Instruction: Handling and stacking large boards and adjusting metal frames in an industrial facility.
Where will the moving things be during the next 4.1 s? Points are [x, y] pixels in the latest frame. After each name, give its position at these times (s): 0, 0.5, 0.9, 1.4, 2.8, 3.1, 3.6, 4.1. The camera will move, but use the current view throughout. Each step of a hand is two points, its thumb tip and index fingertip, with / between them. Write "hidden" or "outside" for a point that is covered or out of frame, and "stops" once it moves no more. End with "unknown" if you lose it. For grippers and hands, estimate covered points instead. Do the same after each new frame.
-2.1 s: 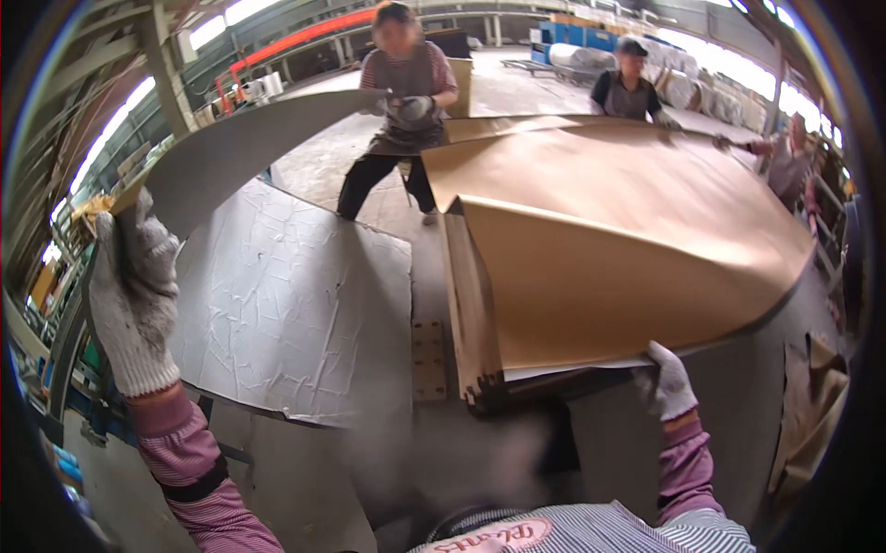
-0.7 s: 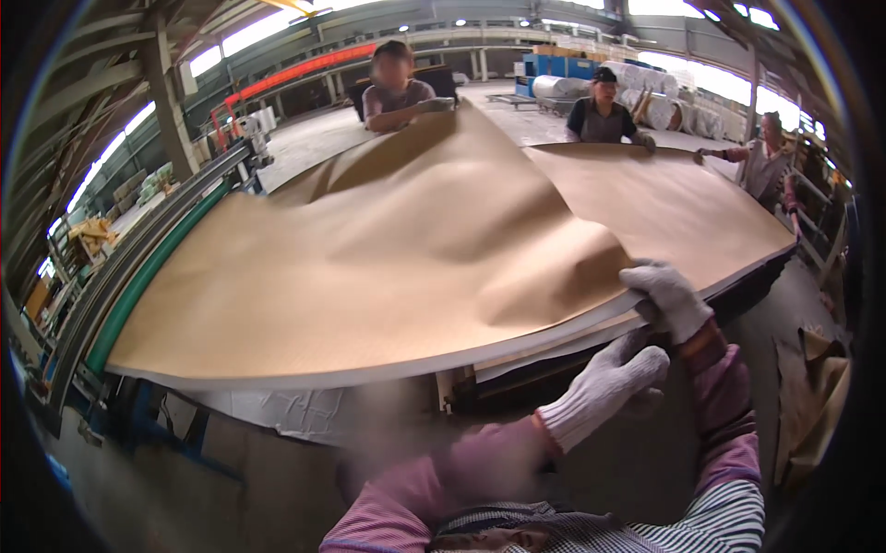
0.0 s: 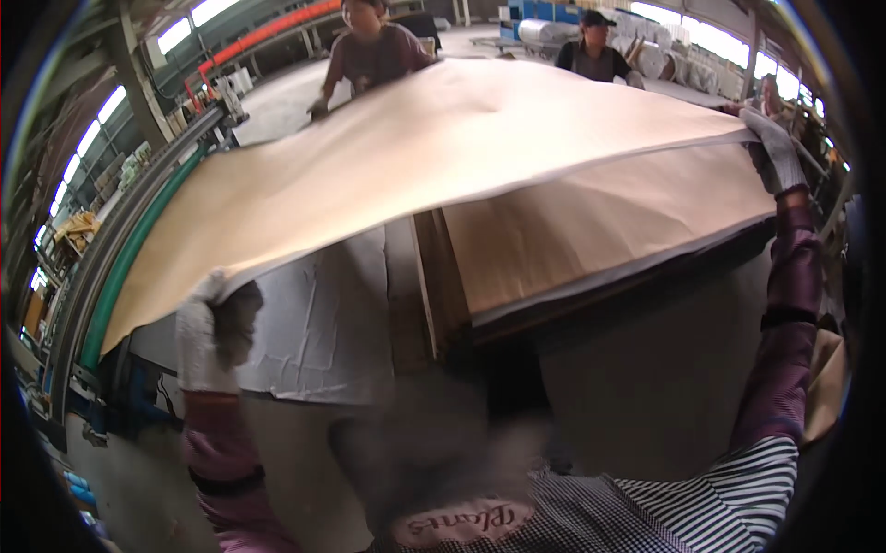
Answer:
large tan sheet with grey edge: [415, 159] [362, 213] [322, 242] [326, 242] [557, 175] [580, 178] [562, 181] [477, 192]
large tan sheet with grey edge: hidden hidden hidden hidden [221, 192] [221, 192] [221, 192] [191, 303]
left hand: [213, 267]/[230, 272] [410, 339]/[415, 333] [275, 358]/[287, 354] [263, 349]/[269, 344] [468, 279]/[481, 282] [475, 296]/[479, 299] [488, 321]/[488, 324] [273, 391]/[260, 417]
right hand: [746, 117]/[739, 108] [477, 351]/[460, 337] [553, 322]/[534, 326] [568, 274]/[564, 286] [677, 242]/[663, 240] [667, 242]/[664, 248] [656, 255]/[658, 253] [512, 289]/[501, 269]

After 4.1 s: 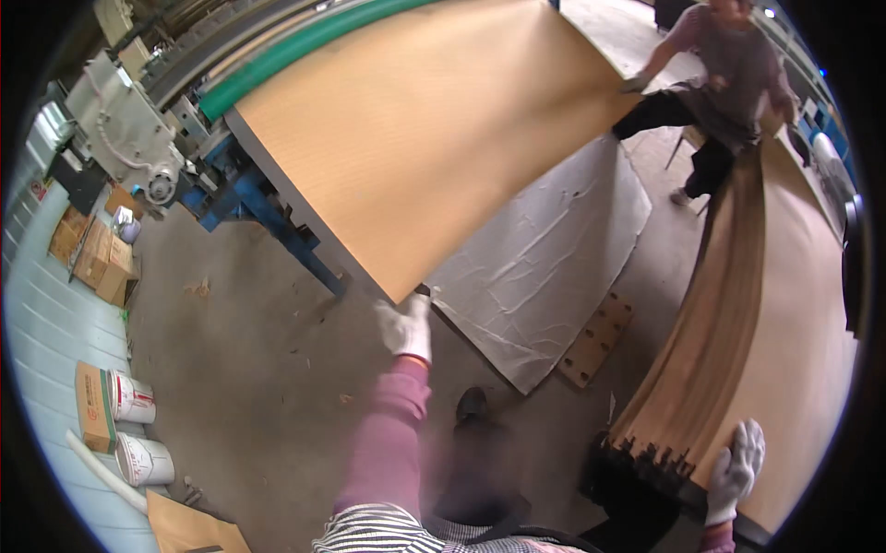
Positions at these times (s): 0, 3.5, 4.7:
large tan sheet with grey edge: [422, 131] hidden [676, 164]
left hand: [424, 296]/[379, 303] [681, 486]/[689, 471] [367, 165]/[353, 177]
right hand: [730, 454]/[743, 429] [717, 479]/[686, 472] unknown

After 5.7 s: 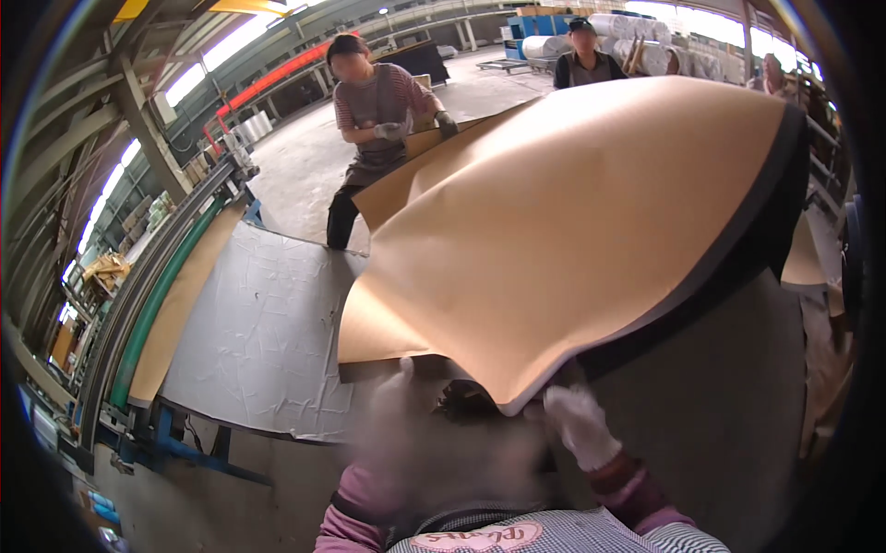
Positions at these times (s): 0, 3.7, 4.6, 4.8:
large tan sheet with grey edge: [581, 228] [720, 200] [720, 200] hidden
large tan sheet with grey edge: [180, 304] [419, 268] [412, 277] [396, 278]
left hand: [409, 369]/[426, 371] [347, 361]/[361, 360] [383, 393]/[416, 389] [294, 395]/[309, 389]
right hand: [566, 385]/[558, 370] [547, 381]/[552, 344] [609, 351]/[611, 360] [687, 311]/[675, 318]

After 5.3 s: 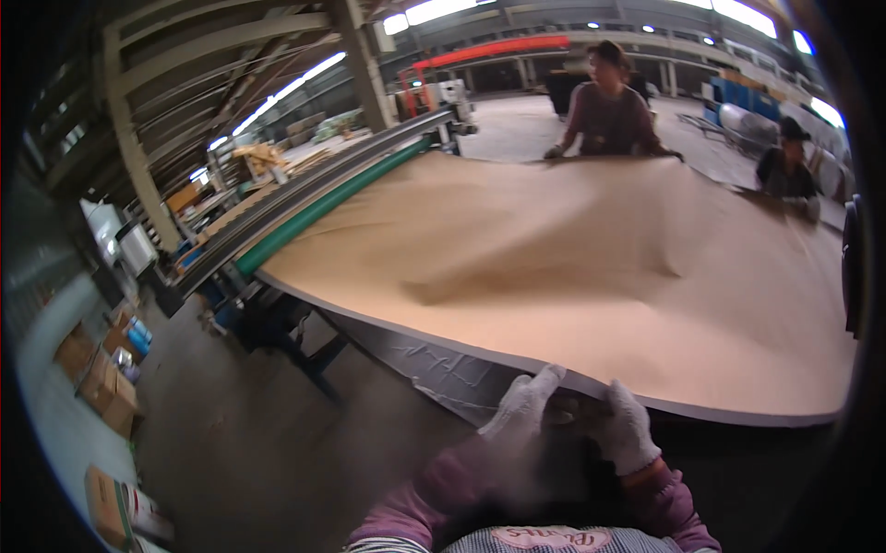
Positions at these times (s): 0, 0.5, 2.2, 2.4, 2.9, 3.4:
large tan sheet with grey edge: [554, 270] [543, 263] [742, 307] [729, 308] [723, 295] [723, 295]
large tan sheet with grey edge: hidden hidden [448, 239] [448, 239] [380, 282] [425, 252]
left hand: [536, 363]/[539, 369] [358, 305]/[350, 311] [638, 401]/[639, 408] [573, 389]/[576, 393] [373, 389]/[363, 397] [424, 335]/[438, 347]
right hand: [622, 384]/[595, 388] [709, 374]/[692, 390] [761, 401]/[755, 408] [764, 400]/[758, 405] [609, 459]/[614, 474] [573, 471]/[572, 473]

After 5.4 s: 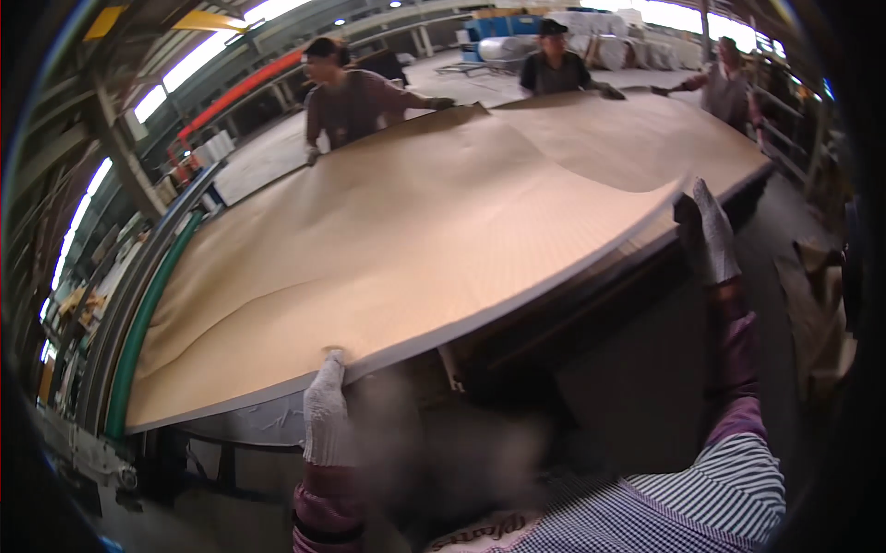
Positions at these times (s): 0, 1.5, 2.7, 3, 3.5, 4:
large tan sheet with grey edge: [395, 249] [319, 290] [432, 212] [554, 210] [575, 196] [531, 187]
left hand: [340, 350]/[358, 356] [243, 401]/[259, 402] [234, 367]/[251, 358] [469, 318]/[489, 320] [484, 338]/[484, 343] [294, 443]/[292, 462]
right hand: [698, 197]/[687, 196] [478, 322]/[462, 341] [692, 144]/[685, 157] [696, 230]/[668, 226] [624, 263]/[625, 274] [644, 323]/[643, 336]

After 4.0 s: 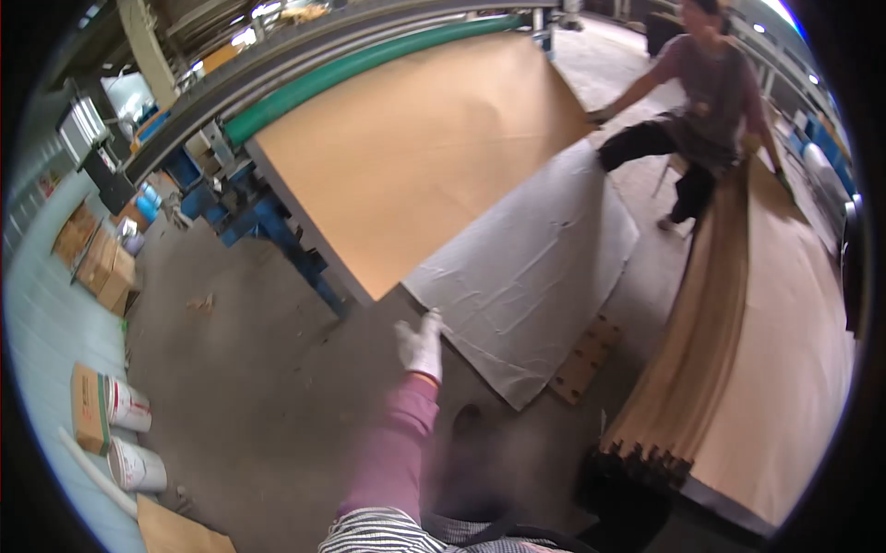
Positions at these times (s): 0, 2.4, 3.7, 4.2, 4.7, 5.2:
large tan sheet with grey edge: [415, 152] [732, 117] [666, 223] [668, 197] [663, 193] [701, 218]
left hand: [433, 314]/[406, 321] [585, 35]/[626, 57] [593, 368]/[590, 353] [395, 188]/[386, 192] [416, 186]/[411, 187] [432, 206]/[430, 204]

